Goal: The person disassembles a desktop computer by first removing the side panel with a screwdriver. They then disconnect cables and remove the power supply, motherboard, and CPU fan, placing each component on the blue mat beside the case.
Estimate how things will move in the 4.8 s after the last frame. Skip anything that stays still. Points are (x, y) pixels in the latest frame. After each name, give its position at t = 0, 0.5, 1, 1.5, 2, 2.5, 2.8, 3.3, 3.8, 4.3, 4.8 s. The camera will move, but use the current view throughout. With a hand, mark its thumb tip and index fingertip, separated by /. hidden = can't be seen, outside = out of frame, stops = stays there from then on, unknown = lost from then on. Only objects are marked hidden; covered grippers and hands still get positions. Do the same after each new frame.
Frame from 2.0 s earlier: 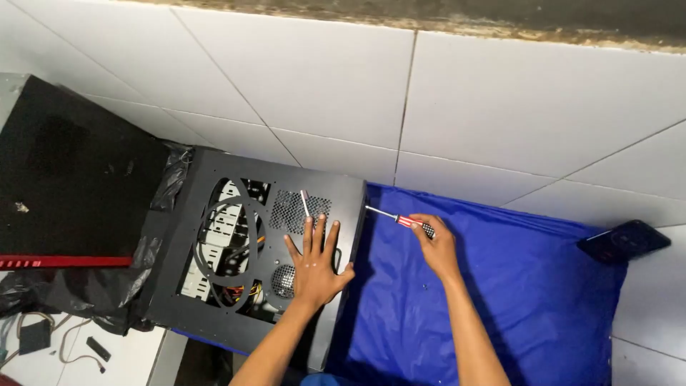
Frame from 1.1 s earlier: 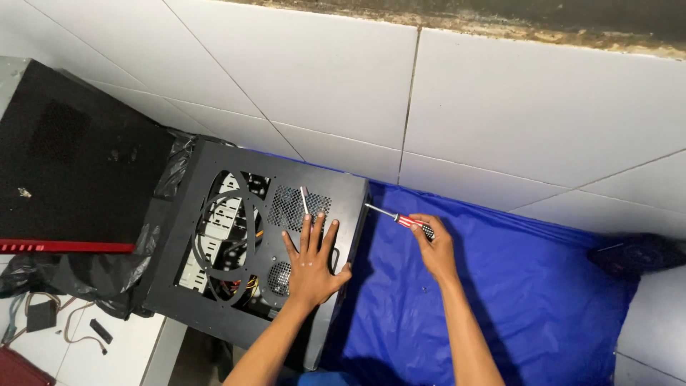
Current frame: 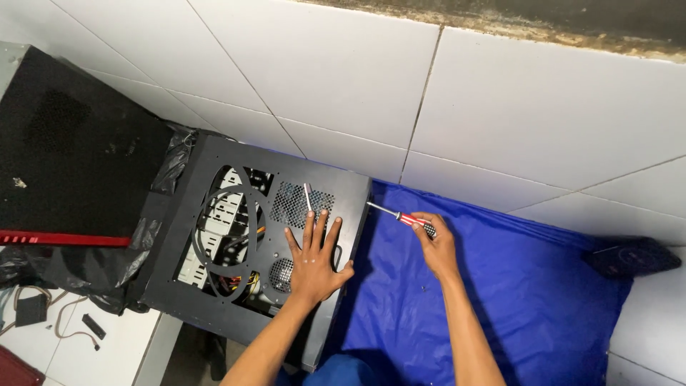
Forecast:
right hand: (414, 224)/(412, 216) (425, 212)/(413, 214) (425, 209)/(419, 221) (422, 218)/(421, 210) (414, 220)/(423, 207) (426, 209)/(420, 210) (424, 212)/(422, 210) (417, 215)/(416, 211) (417, 215)/(415, 211) (417, 216)/(415, 213) (417, 216)/(425, 203)

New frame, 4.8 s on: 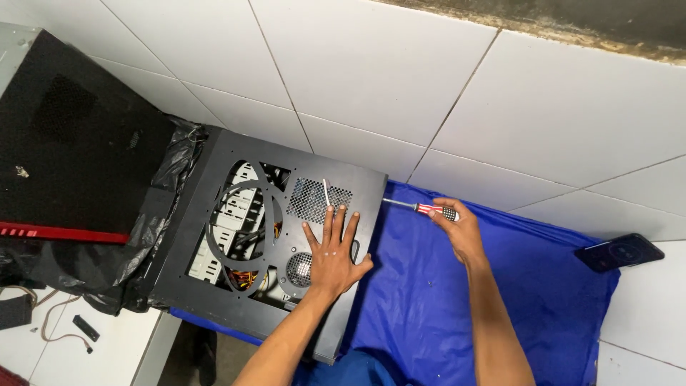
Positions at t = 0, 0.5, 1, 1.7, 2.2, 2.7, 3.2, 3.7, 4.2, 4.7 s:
red and white handled screwdriver: (421, 208) (420, 213) (421, 213) (403, 200) (404, 194) (402, 198) (400, 199) (415, 266) (424, 312) (408, 320)
white and pink toothbrush: (327, 196) (327, 196) (327, 196) (327, 196) (327, 196) (327, 196) (327, 196) (327, 196) (316, 208) (264, 234)
left hand: (368, 258)/(357, 213) (368, 257)/(358, 212) (367, 257)/(357, 213) (367, 259)/(357, 214) (366, 259)/(356, 214) (365, 260)/(355, 215) (365, 260)/(355, 216) (365, 259)/(355, 216) (326, 244)/(331, 226) (246, 252)/(253, 233)
right hand: (429, 212)/(436, 201) (435, 211)/(429, 210) (422, 227)/(424, 204) (382, 199)/(385, 198) (386, 202)/(387, 195) (383, 203)/(384, 198) (382, 204)/(384, 199) (399, 273)/(402, 273) (415, 316)/(424, 311) (396, 331)/(415, 321)

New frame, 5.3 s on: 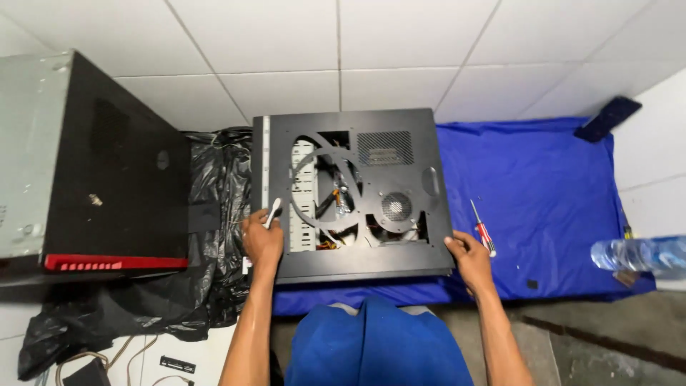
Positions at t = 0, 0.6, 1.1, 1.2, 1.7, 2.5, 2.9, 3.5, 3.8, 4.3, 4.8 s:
dark grey vented case side panel: (357, 193) (359, 190) (234, 181) (213, 182) (161, 170) (138, 177) (130, 175) stops
white and pink toothbrush: (269, 219) (250, 213) (173, 234) (173, 239) (177, 252) (183, 272) (181, 283) (185, 217) (199, 231) (361, 248) (480, 235)
left hand: (276, 222)/(267, 215) (264, 213)/(260, 214) (191, 228)/(189, 221) (189, 242)/(190, 226) (195, 263)/(199, 269) (184, 254)/(190, 263) (188, 272)/(187, 274) (193, 212)/(200, 209) (211, 234)/(201, 224) (362, 245)/(365, 235) (352, 249)/(353, 240)
right hand: (449, 240)/(452, 233) (456, 248)/(449, 208) (245, 264)/(245, 201) (202, 239)/(202, 194) (119, 241)/(142, 224) (201, 248)/(188, 227) (358, 249)/(353, 240) (383, 251)/(377, 246) (382, 253)/(372, 248) (354, 269)/(356, 252) (473, 253)/(480, 241)

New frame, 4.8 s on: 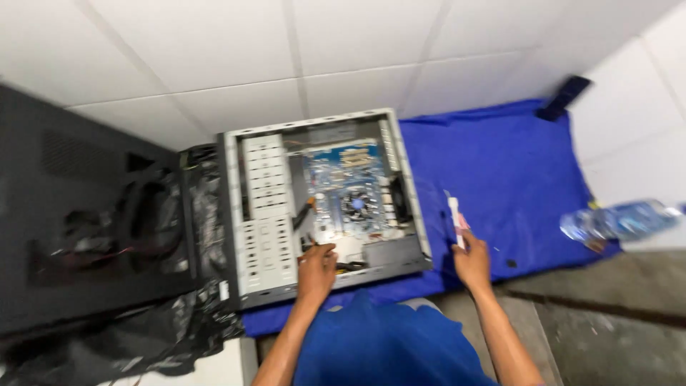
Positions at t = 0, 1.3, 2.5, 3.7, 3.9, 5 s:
left hand: (335, 257)/(335, 247) (308, 207)/(312, 206) (317, 205)/(317, 209) (321, 177)/(316, 187) (297, 194)/(300, 194) (210, 256)/(197, 281)
right hand: (454, 244)/(459, 231) (402, 216)/(415, 187) (325, 230)/(317, 216) (327, 236)/(315, 216) (325, 239)/(317, 219) (411, 243)/(418, 242)

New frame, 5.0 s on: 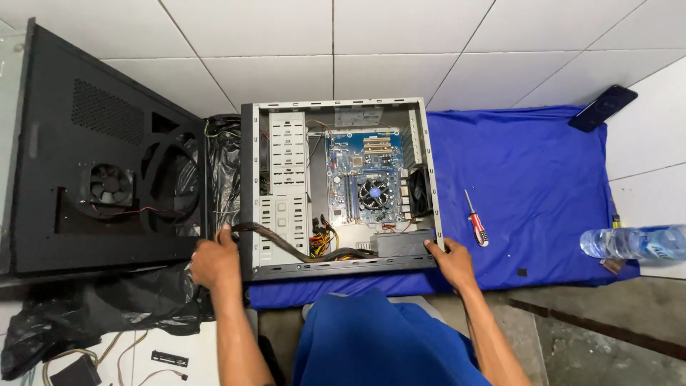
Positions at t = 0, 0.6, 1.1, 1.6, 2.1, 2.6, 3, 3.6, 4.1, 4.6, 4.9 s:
grey power supply with cables: (404, 246) (391, 249) (385, 232) (287, 223) (147, 211) (172, 189) (110, 116) (628, 17) (517, 108) (484, 143) (485, 146)
left hand: (227, 229)/(212, 251) (373, 255)/(356, 250) (374, 231)/(361, 246) (237, 245)/(251, 234) (102, 240)/(127, 253) (145, 217)/(160, 223) (120, 259)/(79, 224) (558, 26)/(575, 59) (516, 116)/(523, 123) (489, 171)/(489, 168) (486, 181)/(481, 174)
right hand: (426, 241)/(433, 241) (431, 245)/(452, 229) (398, 229)/(406, 215) (416, 220)/(417, 204) (408, 230)/(405, 219) (409, 230)/(404, 218) (413, 228)/(412, 215) (553, 186)/(534, 165) (534, 178)/(517, 180) (517, 212)/(508, 211) (470, 258)/(467, 257)

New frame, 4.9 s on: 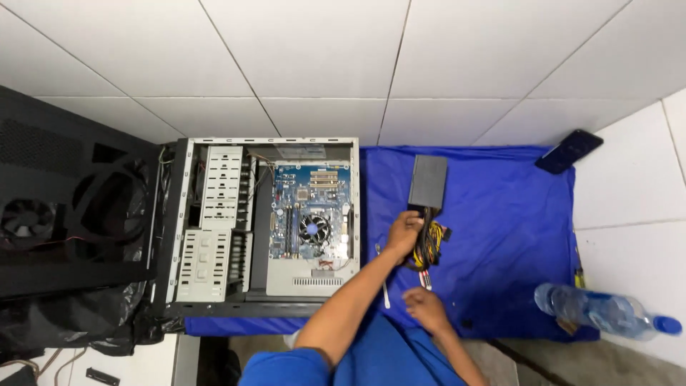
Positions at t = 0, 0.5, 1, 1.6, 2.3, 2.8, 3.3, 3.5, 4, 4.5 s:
red and white handled screwdriver: (424, 277) (422, 276) (416, 297) (315, 263) (321, 256) hidden hidden hidden hidden hidden
left hand: (421, 222)/(419, 214) (299, 261)/(306, 251) (266, 243)/(266, 236) (273, 248)/(268, 233) stops
right hand: (406, 299)/(403, 297) (413, 281)/(430, 278) (420, 316)/(427, 309) (313, 274)/(320, 260) (323, 271)/(327, 255) (320, 262)/(326, 257) (319, 251)/(317, 245) (327, 247)/(332, 246) (325, 250)/(323, 244) (323, 250)/(324, 245)

